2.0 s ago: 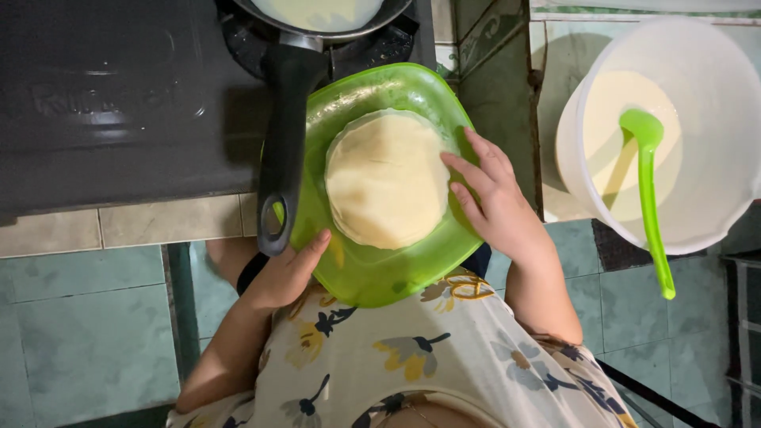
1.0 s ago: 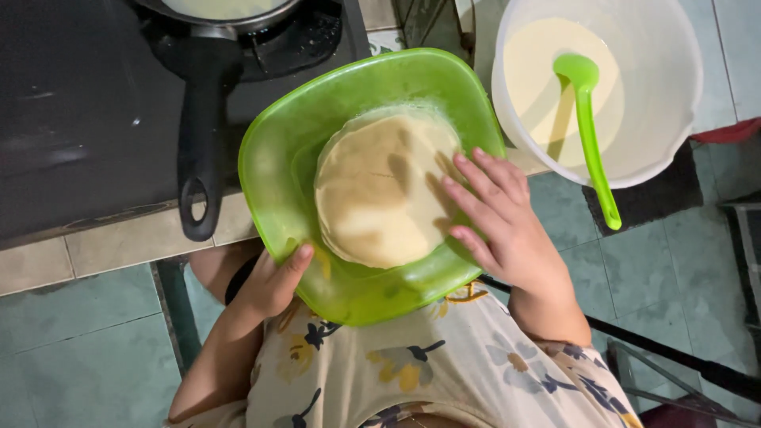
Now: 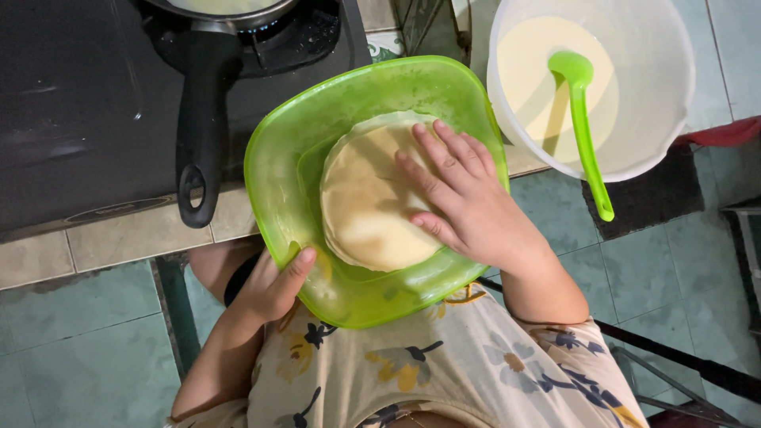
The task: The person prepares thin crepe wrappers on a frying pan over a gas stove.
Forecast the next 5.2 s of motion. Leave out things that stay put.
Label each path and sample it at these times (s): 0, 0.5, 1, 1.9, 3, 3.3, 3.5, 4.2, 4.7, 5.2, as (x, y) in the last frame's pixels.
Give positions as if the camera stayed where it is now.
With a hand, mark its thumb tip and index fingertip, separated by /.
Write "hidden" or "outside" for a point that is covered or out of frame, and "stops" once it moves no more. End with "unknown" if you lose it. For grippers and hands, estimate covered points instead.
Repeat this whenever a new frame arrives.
right hand: (409, 218)/(400, 156) (394, 226)/(375, 166) (368, 243)/(345, 181) (363, 231)/(346, 168) (397, 294)/(363, 227) (397, 307)/(362, 250) (410, 303)/(379, 260) (466, 226)/(457, 203) (453, 186)/(447, 145) (486, 199)/(488, 165)

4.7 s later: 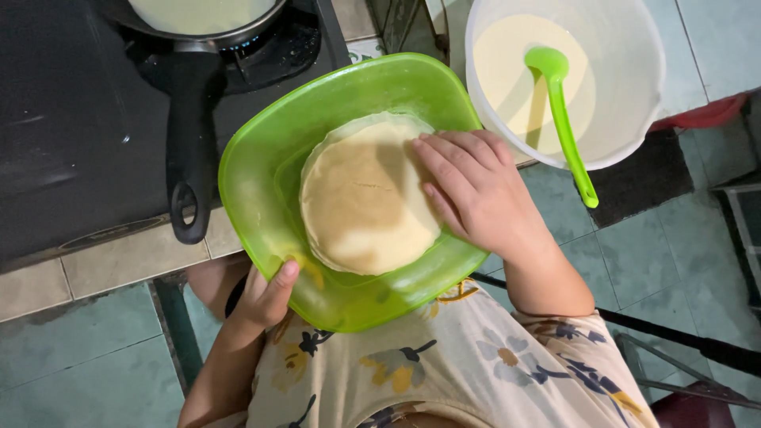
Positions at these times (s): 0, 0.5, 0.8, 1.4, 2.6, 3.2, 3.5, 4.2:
green square plastic plate: (358, 191) (351, 193) (359, 197) (370, 193) (412, 169) outside outside outside
stack of cooked crepe wrappers: (375, 194) (371, 195) (376, 196) (385, 185) (421, 157) outside outside outside
left hand: (291, 265)/(306, 236) (286, 265)/(298, 236) (284, 260)/(303, 235) (283, 236)/(303, 216) (259, 202)/(327, 203) (304, 251)/(343, 268) (292, 251)/(332, 266) (252, 236)/(308, 251)
right hand: (426, 181)/(414, 142) (461, 191)/(457, 158) (498, 199)/(503, 182) (488, 180)/(473, 162) (561, 163)/(534, 139) (747, 59)/(716, 28) outside outside

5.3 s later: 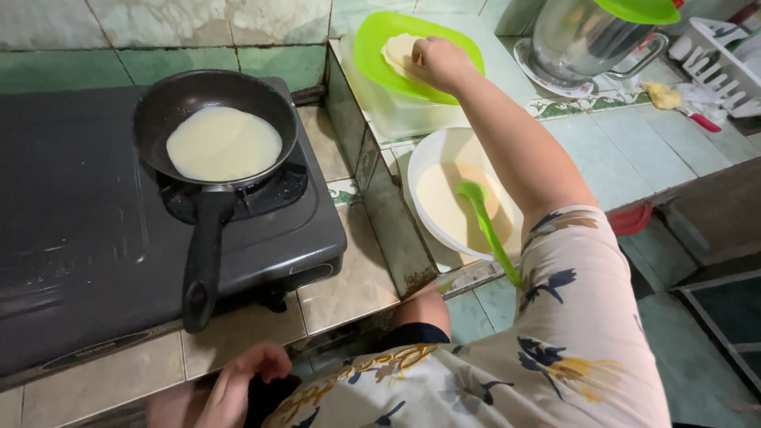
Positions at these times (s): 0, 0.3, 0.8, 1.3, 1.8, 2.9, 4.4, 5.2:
stack of cooked crepe wrappers: (414, 56) (408, 57) (407, 57) (407, 58) (414, 59) (433, 91) stops
green plastic ladle: (487, 229) (487, 229) (487, 229) (487, 229) (487, 229) (487, 229) (519, 259) (502, 247)
left hand: (238, 353)/(280, 369) (246, 354)/(284, 368) (243, 348)/(284, 367) (246, 348)/(283, 364) (248, 352)/(282, 367) (257, 348)/(282, 370) (301, 359)/(308, 371) (282, 358)/(292, 367)
right hand: (411, 66)/(419, 62) (409, 66)/(414, 60) (411, 65)/(411, 59) (408, 64)/(406, 59) (404, 62)/(402, 61) (479, 90)/(463, 75) (516, 270)/(511, 255) (495, 250)/(492, 239)

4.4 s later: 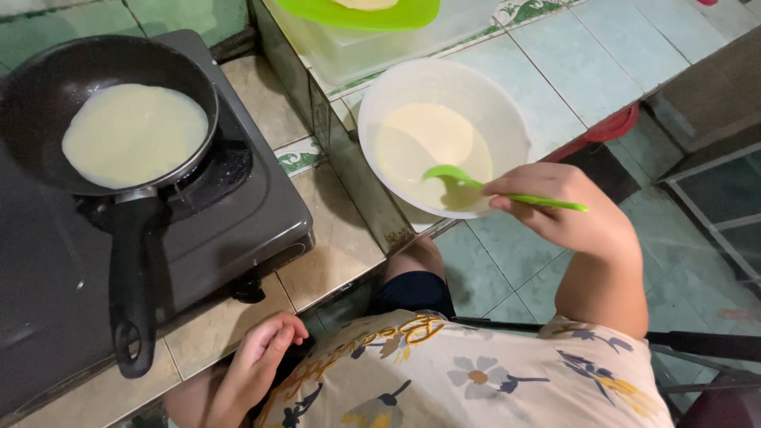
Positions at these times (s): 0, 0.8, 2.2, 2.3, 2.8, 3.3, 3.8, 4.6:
green plastic ladle: (502, 193) (483, 181) (507, 161) (502, 148) (478, 180) (487, 149) (490, 180) (493, 176)
left hand: (291, 328)/(302, 337) (271, 330)/(285, 336) (269, 332)/(284, 339) (267, 332)/(282, 339) (269, 333)/(283, 340) (266, 333)/(281, 337) (179, 364)/(190, 348) (100, 332)/(130, 337)
right hand: (495, 210)/(489, 194) (471, 190)/(467, 178) (501, 170)/(495, 163) (498, 154)/(493, 146) (481, 190)/(470, 178) (485, 156)/(480, 151) (481, 192)/(475, 182) (482, 184)/(474, 172)

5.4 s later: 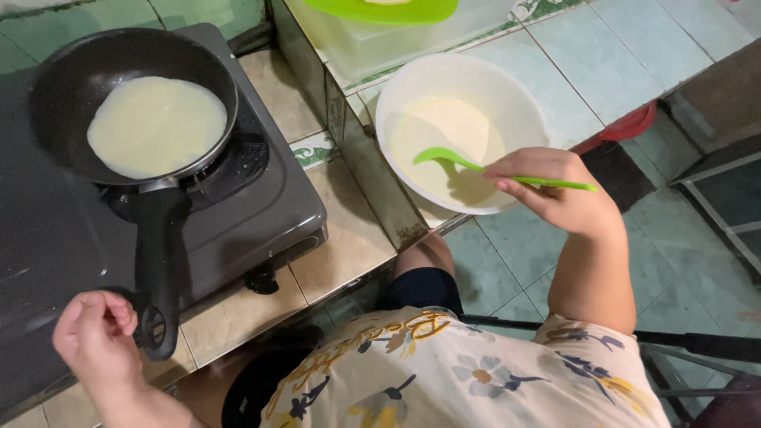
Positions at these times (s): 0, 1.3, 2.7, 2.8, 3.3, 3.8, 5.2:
green plastic ladle: (499, 175) (519, 192) (514, 197) (514, 198) (516, 153) (490, 166) (510, 166)
left hand: (96, 299)/(119, 309) (94, 296)/(111, 306) (95, 290)/(117, 298) (95, 291)/(118, 301) (96, 281)/(119, 289) (102, 281)/(125, 291) (110, 281)/(130, 291)
right hand: (499, 185)/(490, 173) (523, 206)/(510, 193) (513, 210)/(505, 195) (517, 214)/(505, 199) (514, 159)/(512, 150) (490, 174)/(478, 161) (507, 175)/(503, 161)

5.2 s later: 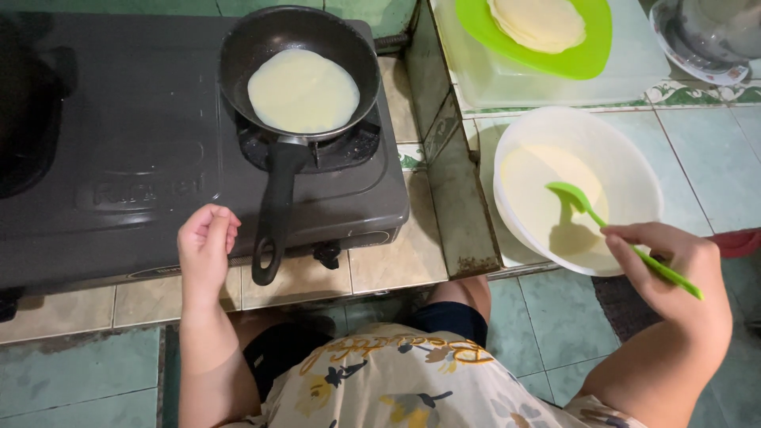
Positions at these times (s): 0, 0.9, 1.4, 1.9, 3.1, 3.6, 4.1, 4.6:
green plastic ladle: (617, 235) (613, 242) (590, 226) (611, 236) (606, 234) (607, 234) (609, 238) (600, 230)
left hand: (225, 209)/(236, 224) (225, 209)/(235, 224) (224, 210)/(234, 224) (225, 213)/(236, 227) (225, 214)/(236, 228) (230, 214)/(237, 228) (246, 216)/(241, 228) (249, 214)/(243, 227)
right hand: (612, 242)/(612, 228) (619, 244)/(606, 231) (595, 225)/(583, 216) (616, 240)/(603, 227) (613, 237)/(597, 224) (612, 237)/(598, 224) (612, 241)/(599, 229) (606, 234)/(593, 223)

